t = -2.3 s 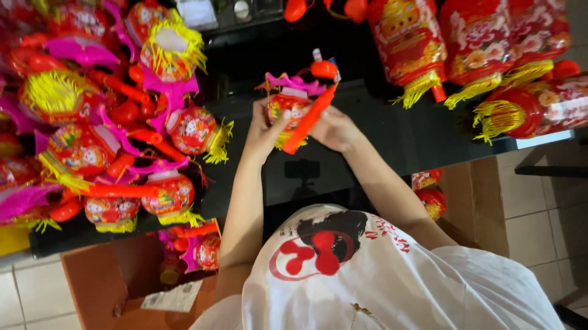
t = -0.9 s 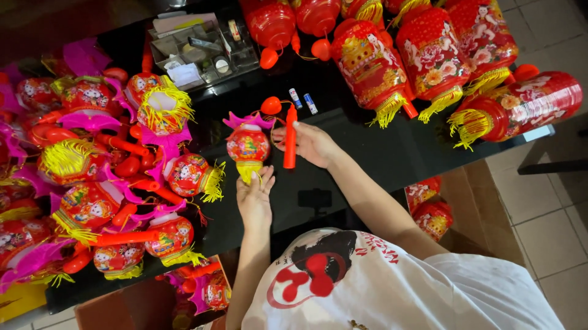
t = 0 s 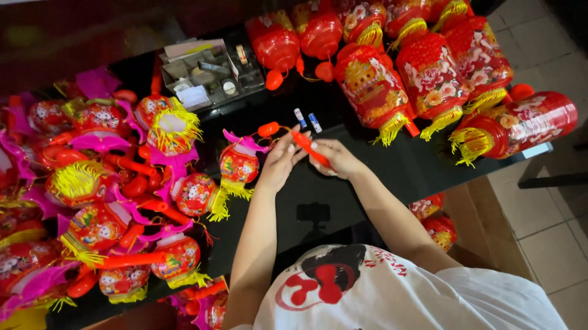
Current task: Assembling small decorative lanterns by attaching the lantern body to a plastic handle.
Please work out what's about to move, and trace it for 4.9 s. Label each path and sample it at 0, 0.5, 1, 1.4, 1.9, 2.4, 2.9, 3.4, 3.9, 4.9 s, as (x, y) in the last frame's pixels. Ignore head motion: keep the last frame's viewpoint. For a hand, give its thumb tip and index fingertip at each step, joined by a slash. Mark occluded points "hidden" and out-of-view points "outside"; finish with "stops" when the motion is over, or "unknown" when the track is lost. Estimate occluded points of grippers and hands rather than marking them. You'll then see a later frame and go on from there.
red plastic stick handle: (310, 148) (302, 154) (291, 151) stops
left hand: (293, 145)/(299, 127) (289, 147)/(295, 137) (270, 146)/(275, 141) (266, 146)/(271, 140) (266, 146)/(270, 141) (263, 145)/(267, 139) (264, 144)/(268, 139) (263, 144)/(267, 139) (262, 143)/(267, 138) (286, 148)/(272, 144)
right hand: (312, 144)/(306, 152) (303, 152)/(301, 162) (297, 161)/(295, 146) (302, 153)/(301, 145) (307, 149)/(308, 146) (306, 152)/(304, 146) (305, 151)/(300, 146) (306, 150)/(299, 143) (307, 150)/(297, 144) (300, 157)/(301, 148)

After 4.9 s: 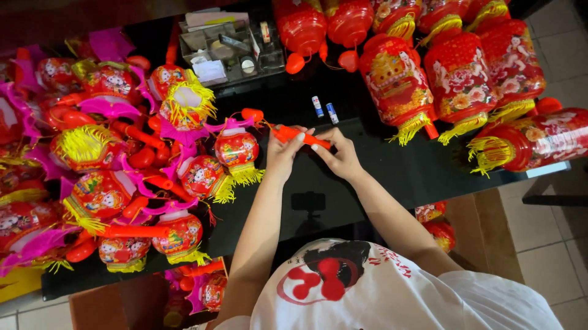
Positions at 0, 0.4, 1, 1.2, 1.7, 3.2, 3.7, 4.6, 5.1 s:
red plastic stick handle: (305, 138) (289, 140) (297, 144) (297, 144) (305, 149) (310, 150) (303, 149) (310, 142) (307, 142)
blue and white battery: (332, 113) (332, 113) (331, 116) (334, 113) (324, 128) hidden hidden hidden hidden
blue and white battery: (318, 106) (318, 106) (318, 106) (318, 106) (318, 106) (318, 106) (318, 106) (335, 124) (327, 129)
left hand: (301, 135)/(288, 129) (285, 126)/(280, 129) (292, 129)/(289, 132) (293, 130)/(290, 132) (307, 138)/(300, 139) (315, 147)/(300, 143) (309, 143)/(294, 142) stops
right hand: (315, 146)/(318, 137) (334, 127)/(339, 118) (324, 118)/(332, 112) (330, 116)/(332, 111) (324, 134)/(319, 116) (325, 132)/(328, 127) (315, 107)/(327, 88) (347, 117)/(345, 113) (330, 125)/(333, 117)

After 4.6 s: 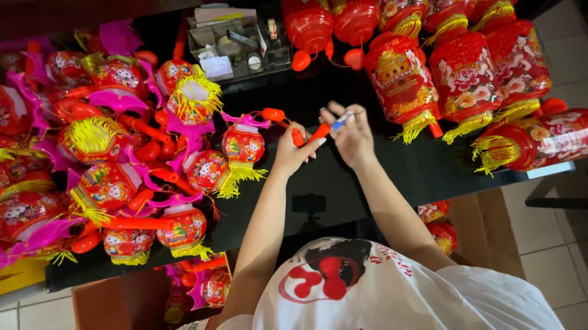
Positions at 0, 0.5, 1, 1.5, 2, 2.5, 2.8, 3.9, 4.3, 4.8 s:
red plastic stick handle: (314, 139) (311, 139) (306, 136) (298, 137) (311, 138) (309, 141) (308, 141) (310, 134) stops
blue and white battery: (340, 121) (332, 126) (306, 165) (308, 162) (338, 121) (320, 124) (315, 119) hidden hidden hidden
left hand: (321, 141)/(304, 138) (317, 138)/(300, 138) (310, 131)/(296, 134) (301, 125)/(290, 132) (316, 136)/(301, 139) (314, 136)/(301, 137) (301, 127)/(302, 132) (299, 124)/(295, 114) (300, 125)/(294, 116) (302, 129)/(298, 114)
right hand: (351, 115)/(349, 111) (335, 123)/(338, 114) (314, 143)/(316, 138) (305, 165)/(307, 155) (342, 120)/(340, 104) (325, 133)/(319, 112) (307, 144)/(304, 128) (309, 141)/(309, 129) stops

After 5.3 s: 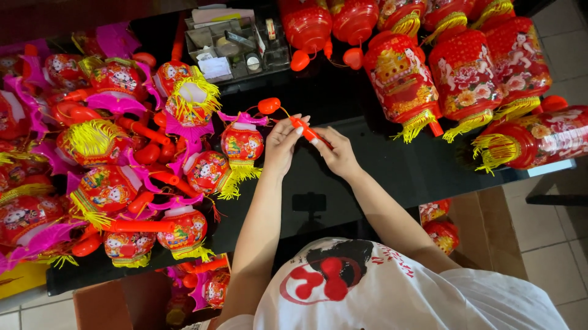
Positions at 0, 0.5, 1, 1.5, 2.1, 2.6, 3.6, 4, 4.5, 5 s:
right hand: (313, 139)/(309, 130) (309, 143)/(312, 131) (316, 140)/(307, 135) (313, 144)/(308, 136) (316, 140)/(311, 133) (313, 140)/(311, 131) (316, 146)/(313, 130) (316, 148)/(316, 136) (313, 149)/(317, 131) (319, 143)/(315, 147)

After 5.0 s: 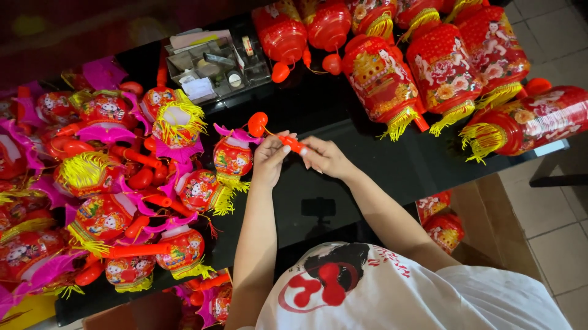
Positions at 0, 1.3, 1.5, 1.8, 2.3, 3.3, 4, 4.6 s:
small red lantern with pink top and yellow fringe: (233, 157) (241, 151) (263, 156) (291, 161) (305, 148) (264, 134) stops
red plastic stick handle: (297, 146) (317, 148) (313, 153) (321, 142) (329, 115) (308, 134) stops
left hand: (289, 148)/(287, 132) (281, 157)/(275, 148) (284, 174)/(240, 140) (294, 181)/(256, 134) (291, 157)/(288, 137) (244, 139)/(256, 130) stops
right hand: (303, 150)/(300, 155) (316, 150)/(310, 152) (318, 158)/(313, 159) (330, 142)/(312, 144) (332, 104)/(314, 100) (307, 122)/(295, 123) stops

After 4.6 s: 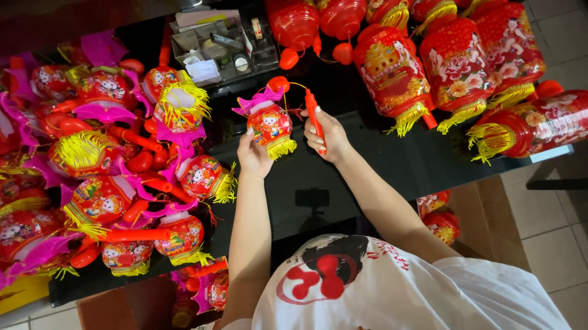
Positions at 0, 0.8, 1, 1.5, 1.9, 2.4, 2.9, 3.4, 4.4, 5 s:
small red lantern with pink top and yellow fringe: (270, 124) (270, 124) (271, 124) (291, 143) (295, 164) (295, 174) (300, 167) (303, 166) (305, 179) (270, 164)
red plastic stick handle: (315, 122) (312, 124) (313, 123) (319, 124) (324, 158) (330, 184) (338, 159) (335, 157) (338, 165) (315, 144)
left hand: (250, 127)/(263, 119) (252, 129)/(264, 120) (253, 130)/(265, 119) (298, 166)/(285, 133) (296, 186)/(295, 167) (298, 199)/(284, 164) (276, 162)/(305, 167) (281, 161)/(307, 169) (306, 198)/(293, 161) (273, 169)/(248, 162)
right hand: (315, 109)/(302, 114) (310, 111)/(299, 115) (312, 111)/(301, 116) (311, 136)/(309, 119) (332, 173)/(324, 174) (332, 191)/(324, 184) (343, 142)/(322, 146) (339, 140)/(321, 144) (326, 173)/(324, 155) (319, 147)/(313, 130)

